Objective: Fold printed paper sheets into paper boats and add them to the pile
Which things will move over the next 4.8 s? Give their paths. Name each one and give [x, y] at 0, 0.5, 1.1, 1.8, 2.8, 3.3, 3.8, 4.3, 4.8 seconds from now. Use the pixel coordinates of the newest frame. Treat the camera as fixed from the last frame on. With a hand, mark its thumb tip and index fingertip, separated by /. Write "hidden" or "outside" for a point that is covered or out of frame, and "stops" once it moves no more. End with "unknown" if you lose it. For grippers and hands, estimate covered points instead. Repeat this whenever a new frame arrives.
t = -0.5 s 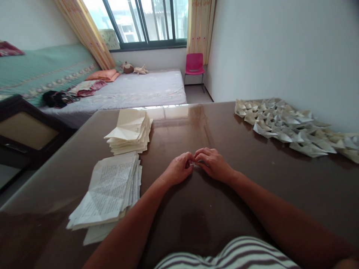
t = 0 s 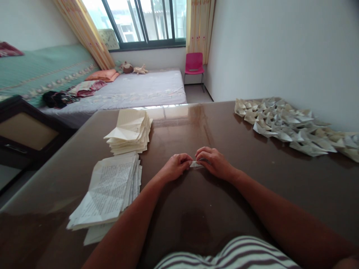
folded printed paper sheet: [195, 164] [197, 163] [196, 165] [196, 168] [199, 166] [201, 155] [194, 155] [193, 153] [197, 160]
left hand: [192, 163]/[193, 165] [193, 161]/[193, 164] [194, 161]/[192, 167] [194, 165]/[193, 167] [195, 163]/[193, 166] [191, 159]/[189, 164] [191, 158]/[186, 167] [197, 160]/[194, 146] [196, 161]/[196, 147]
right hand: [199, 162]/[198, 163] [199, 160]/[199, 161] [198, 162]/[198, 164] [198, 165]/[195, 166] [198, 162]/[199, 164] [203, 151]/[199, 142] [197, 163]/[192, 153] [198, 160]/[189, 155] [197, 166]/[191, 152]

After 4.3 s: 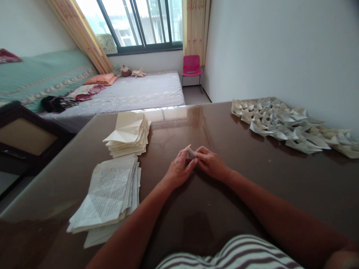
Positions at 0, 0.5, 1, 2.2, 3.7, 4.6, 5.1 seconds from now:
folded printed paper sheet: [191, 154] [195, 160] [194, 159] [195, 162] stops
left hand: [195, 160]/[192, 146] [194, 162]/[194, 148] [192, 161]/[192, 146] [186, 164]/[190, 159] [193, 169]/[193, 169] [189, 164]/[196, 157] [191, 169]/[196, 160]
right hand: [196, 161]/[187, 155] [195, 167]/[189, 153] [196, 161]/[190, 155] [197, 160]/[195, 156] [204, 161]/[199, 164] [200, 162]/[201, 160] [203, 162]/[200, 166]

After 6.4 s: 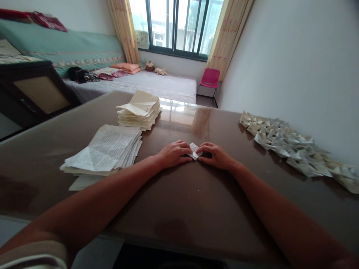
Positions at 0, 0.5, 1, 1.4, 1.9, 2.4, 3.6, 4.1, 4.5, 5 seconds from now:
left hand: [191, 160]/[193, 155] [189, 152]/[191, 153] [188, 158]/[191, 159] [188, 154]/[189, 156] [187, 152]/[186, 153] [188, 150]/[188, 149] [186, 163]/[191, 151] [187, 157]/[186, 160] [188, 151]/[193, 141] [186, 152]/[191, 151]
right hand: [200, 160]/[197, 155] [199, 157]/[197, 153] [199, 161]/[196, 161] [199, 154]/[196, 153] [200, 153]/[200, 151] [199, 153]/[199, 153] [208, 161]/[200, 156] [201, 156]/[203, 157] [200, 153]/[199, 148] [196, 157]/[197, 153]

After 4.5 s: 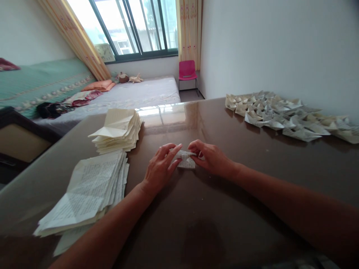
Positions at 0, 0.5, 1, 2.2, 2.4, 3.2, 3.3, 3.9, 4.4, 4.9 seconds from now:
left hand: [179, 160]/[181, 147] [177, 162]/[183, 158] [181, 165]/[183, 166] [180, 159]/[184, 155] [180, 159]/[185, 154] [181, 168]/[185, 164] [180, 168]/[185, 164] [174, 168]/[178, 166] [175, 164]/[181, 162] [175, 164]/[183, 158]
right hand: [192, 158]/[189, 153] [189, 164]/[190, 159] [196, 166]/[191, 162] [193, 159]/[201, 160] [193, 159]/[201, 160] [196, 166]/[188, 158] [195, 164]/[188, 156] [202, 167]/[198, 164] [195, 161]/[193, 156] [192, 162]/[185, 153]

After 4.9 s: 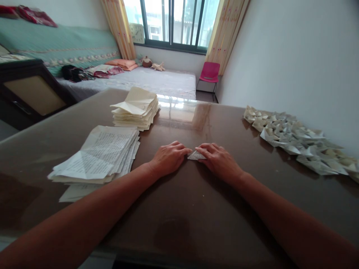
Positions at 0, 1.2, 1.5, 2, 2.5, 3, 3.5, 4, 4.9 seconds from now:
left hand: [184, 156]/[192, 152] [193, 153]/[196, 151] [194, 155]/[196, 153] [197, 160]/[199, 151] [193, 159]/[196, 147] [195, 161]/[197, 148] [192, 158]/[199, 149] [188, 160]/[190, 160] [188, 165]/[193, 164]
right hand: [200, 159]/[196, 149] [194, 164]/[193, 152] [197, 161]/[195, 154] [202, 160]/[197, 151] [202, 159]/[199, 145] [201, 160]/[202, 152] [203, 158]/[204, 153] [203, 163]/[197, 160] [207, 166]/[195, 166]

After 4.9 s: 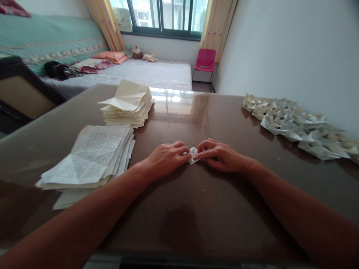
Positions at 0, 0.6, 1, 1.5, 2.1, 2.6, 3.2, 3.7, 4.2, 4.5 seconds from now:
folded printed paper sheet: [194, 155] [196, 154] [194, 155] [193, 155] [193, 158] [193, 163] [194, 153] [194, 154] [194, 156] [195, 158]
left hand: [187, 161]/[192, 158] [189, 161]/[189, 160] [187, 166]/[187, 165] [187, 168]/[194, 163] [191, 165]/[195, 166] [192, 166]/[192, 154] [191, 153]/[190, 154] [190, 156]/[191, 156] [189, 156]/[191, 155] [191, 160]/[192, 160]
right hand: [206, 159]/[194, 161] [201, 160]/[197, 154] [204, 152]/[197, 151] [205, 156]/[194, 155] [197, 158]/[198, 152] [196, 164]/[194, 154] [198, 153]/[197, 153] [202, 154]/[196, 155] [199, 156]/[195, 155] [200, 163]/[196, 160]

